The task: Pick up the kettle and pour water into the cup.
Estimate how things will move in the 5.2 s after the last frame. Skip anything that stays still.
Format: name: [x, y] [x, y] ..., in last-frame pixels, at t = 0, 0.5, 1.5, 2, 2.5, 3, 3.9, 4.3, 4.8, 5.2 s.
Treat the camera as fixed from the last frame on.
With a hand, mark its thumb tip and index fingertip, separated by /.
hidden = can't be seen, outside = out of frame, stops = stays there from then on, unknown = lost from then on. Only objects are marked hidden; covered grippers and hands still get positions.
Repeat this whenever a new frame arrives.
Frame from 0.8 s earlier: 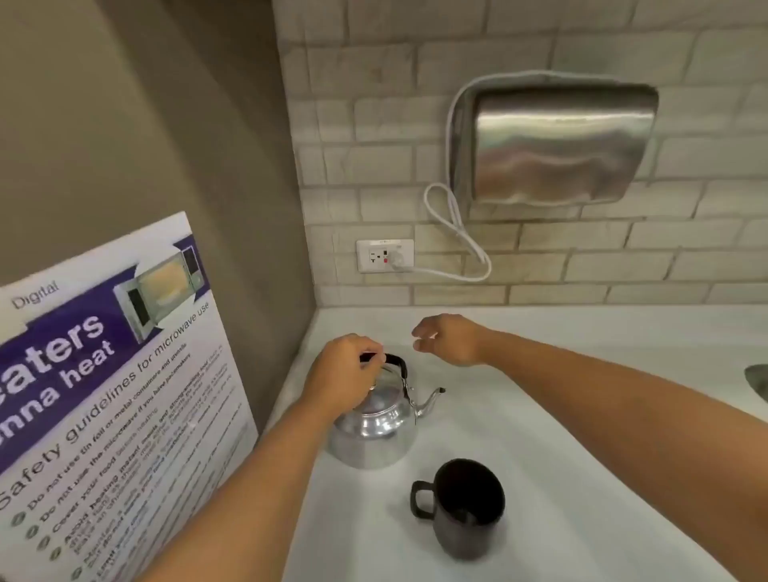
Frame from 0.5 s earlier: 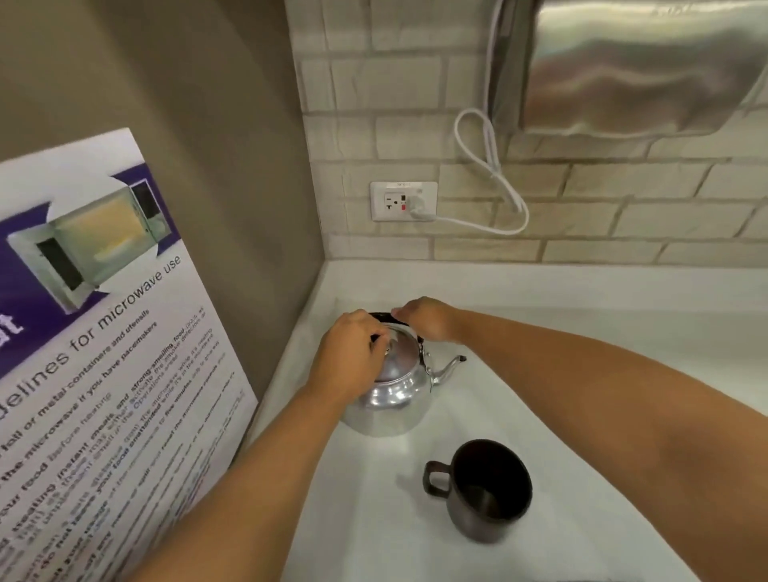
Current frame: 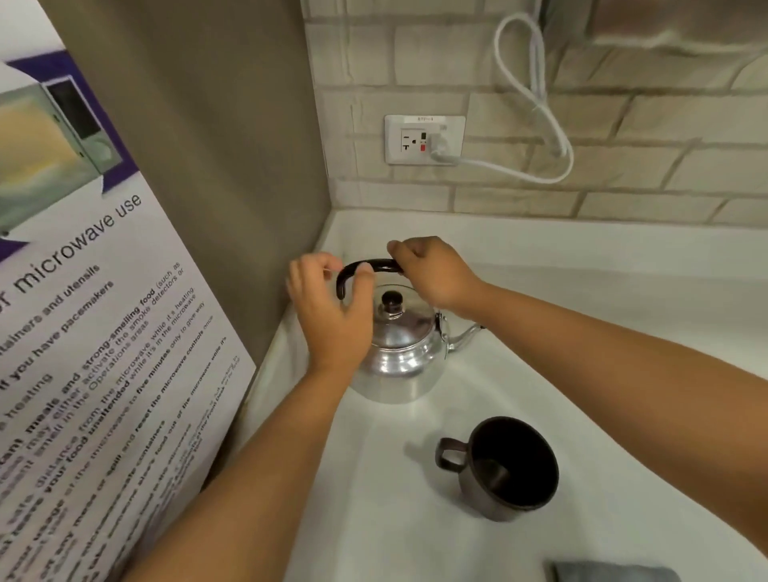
silver metal kettle with black handle: [397, 348] [385, 342] [360, 446] [372, 433] [367, 421] [359, 403] [366, 426] [390, 411] [396, 335] [396, 346]
left hand: [364, 266]/[348, 272] [343, 259]/[342, 292] [345, 320]/[338, 403] [419, 311]/[393, 369] [430, 295]/[411, 360] [447, 267]/[415, 321] [384, 299]/[361, 366] [349, 250]/[322, 302] [346, 204]/[336, 242] [365, 246]/[364, 269]
right hand: [391, 243]/[417, 269] [480, 289]/[481, 275] [474, 506]/[529, 439] [474, 510]/[525, 438] [475, 512]/[525, 439] [476, 515]/[525, 438] [476, 516]/[524, 439] [476, 515]/[525, 438] [574, 347]/[619, 230] [398, 274]/[407, 257]

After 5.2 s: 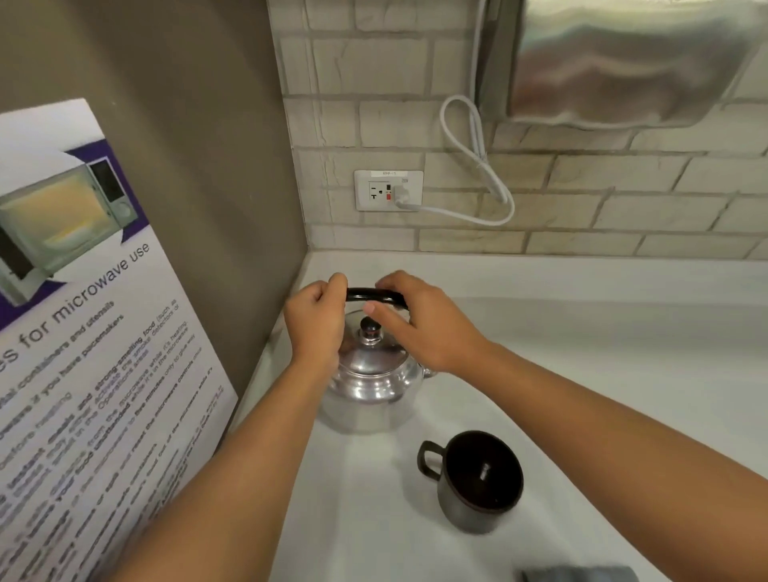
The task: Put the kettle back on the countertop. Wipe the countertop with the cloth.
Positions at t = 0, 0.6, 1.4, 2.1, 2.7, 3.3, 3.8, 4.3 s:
folded gray cloth: [580, 576] [580, 576] [580, 576] outside [551, 457] [384, 505] [345, 454] [373, 476]
left hand: [339, 282]/[339, 302] [333, 281]/[335, 314] [348, 283]/[332, 313] [398, 522]/[379, 494] [386, 522]/[377, 480] [350, 514]/[364, 491] [377, 518]/[364, 462] [403, 564]/[403, 499]
right hand: [368, 304]/[376, 290] [367, 297]/[379, 310] [376, 308]/[390, 314] outside [537, 492]/[536, 441] [343, 573]/[354, 493] outside/[513, 547] outside/[515, 545]

